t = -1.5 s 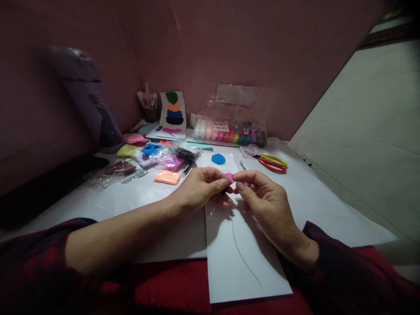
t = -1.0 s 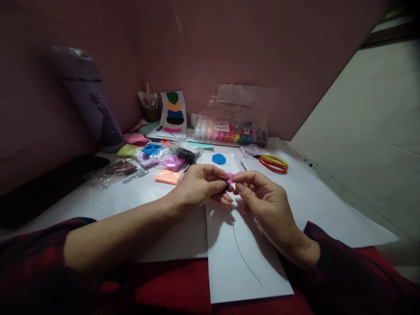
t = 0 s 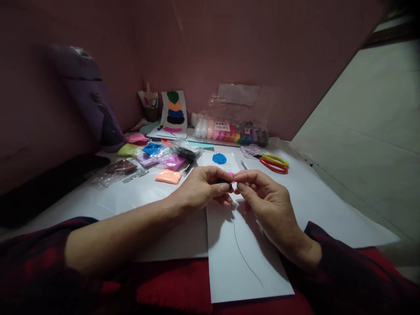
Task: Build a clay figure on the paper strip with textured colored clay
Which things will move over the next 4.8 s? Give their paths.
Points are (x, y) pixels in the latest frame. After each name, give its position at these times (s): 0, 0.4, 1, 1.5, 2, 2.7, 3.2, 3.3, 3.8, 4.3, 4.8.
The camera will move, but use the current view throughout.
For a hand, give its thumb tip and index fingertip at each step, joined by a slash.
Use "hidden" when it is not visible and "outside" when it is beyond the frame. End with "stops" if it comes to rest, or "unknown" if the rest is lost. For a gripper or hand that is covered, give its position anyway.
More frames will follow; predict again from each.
right hand: (237, 182)/(234, 181) (237, 182)/(235, 182) (235, 183)/(233, 182) (235, 183)/(233, 182) (236, 183)/(233, 183) (236, 184)/(234, 184) (235, 183)/(233, 183) (235, 183)/(233, 184) (239, 183)/(236, 182) (243, 175)/(237, 177) (241, 175)/(236, 180)

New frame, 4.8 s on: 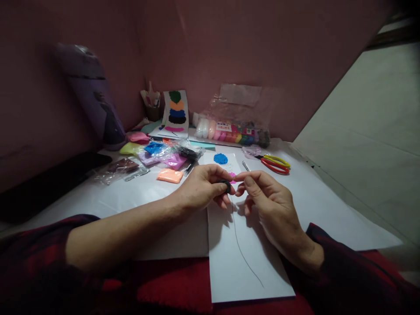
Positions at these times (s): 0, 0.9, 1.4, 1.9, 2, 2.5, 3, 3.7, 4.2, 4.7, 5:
left hand: (229, 187)/(234, 179) (231, 190)/(235, 183) (228, 191)/(238, 180) (233, 194)/(239, 182) (232, 192)/(238, 182) (229, 188)/(235, 181) (236, 194)/(234, 184) (235, 192)/(237, 185) (237, 190)/(237, 186) (234, 190)/(235, 188) (230, 191)/(236, 186)
right hand: (243, 175)/(237, 179) (240, 178)/(234, 182) (240, 177)/(237, 181) (241, 178)/(236, 181) (241, 179)/(236, 181) (240, 180)/(235, 181) (239, 179)/(233, 182) (239, 180)/(233, 184) (238, 181)/(233, 185) (236, 183)/(230, 189) (236, 184)/(230, 187)

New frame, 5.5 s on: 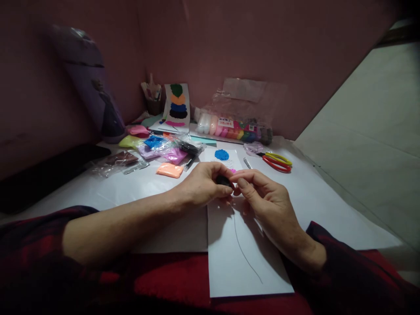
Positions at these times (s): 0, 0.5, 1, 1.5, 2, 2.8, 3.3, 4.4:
black clay lump: (224, 181) (223, 181) (223, 181) (222, 181) (222, 181) (227, 190) (230, 182) (224, 177)
left hand: (234, 191)/(235, 181) (234, 188)/(236, 183) (233, 186)/(237, 184) (234, 185)/(236, 183) (237, 184)/(237, 184) (239, 179)/(235, 186) (230, 175)/(237, 175) (243, 181)/(234, 179)
right hand: (238, 179)/(231, 182) (236, 179)/(231, 185) (235, 181)/(229, 184) (234, 181)/(230, 186) (234, 180)/(230, 186) (234, 180)/(229, 178) (239, 175)/(235, 173) (236, 178)/(233, 176)

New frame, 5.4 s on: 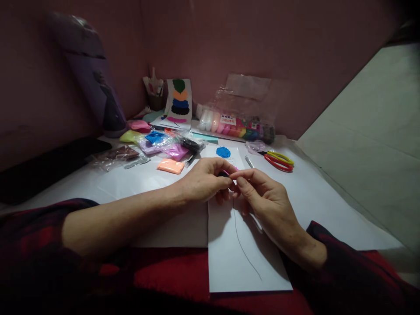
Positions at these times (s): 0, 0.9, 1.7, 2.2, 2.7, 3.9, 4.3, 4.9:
left hand: (232, 184)/(241, 177) (231, 184)/(239, 178) (230, 191)/(238, 181) (232, 188)/(239, 181) (234, 184)/(238, 177) (238, 185)/(238, 177) (237, 183)/(238, 172) (240, 178)/(240, 179)
right hand: (235, 177)/(233, 180) (233, 179)/(233, 184) (231, 182)/(228, 186) (230, 182)/(228, 185) (233, 177)/(231, 180) (242, 172)/(241, 183) (246, 170)/(242, 182) (238, 172)/(230, 181)

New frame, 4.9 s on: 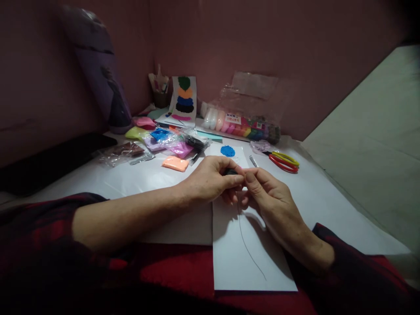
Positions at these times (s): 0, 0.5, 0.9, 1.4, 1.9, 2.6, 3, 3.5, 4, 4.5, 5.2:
black clay lump: (230, 172) (231, 174) (232, 175) (232, 177) (232, 174) (234, 183) hidden hidden hidden hidden hidden
left hand: (246, 178)/(246, 179) (248, 181)/(256, 185) (246, 177)/(246, 184) (248, 189)/(245, 178) (251, 184)/(244, 178) (244, 169)/(239, 182) (247, 169)/(240, 182) (247, 175)/(247, 187) (243, 186)/(249, 186) (248, 182)/(249, 188) (248, 190)/(251, 189)
right hand: (245, 172)/(236, 180) (251, 167)/(239, 183) (249, 169)/(235, 185) (248, 170)/(241, 187) (247, 171)/(239, 188) (245, 173)/(236, 190) (243, 173)/(235, 188) stops

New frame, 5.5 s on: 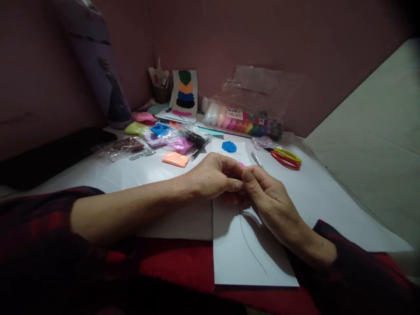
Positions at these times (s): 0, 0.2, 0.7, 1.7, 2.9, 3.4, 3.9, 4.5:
left hand: (248, 186)/(251, 185) (248, 185)/(250, 185) (246, 180)/(249, 185) (245, 183)/(245, 188) (243, 186)/(245, 191) (243, 184)/(245, 191) (248, 178)/(244, 189) (250, 181)/(248, 181)
right hand: (241, 171)/(236, 183) (242, 171)/(236, 185) (241, 171)/(237, 187) (239, 174)/(236, 188) (236, 177)/(239, 190) (236, 178)/(237, 189) (240, 173)/(234, 184) (247, 166)/(235, 180)

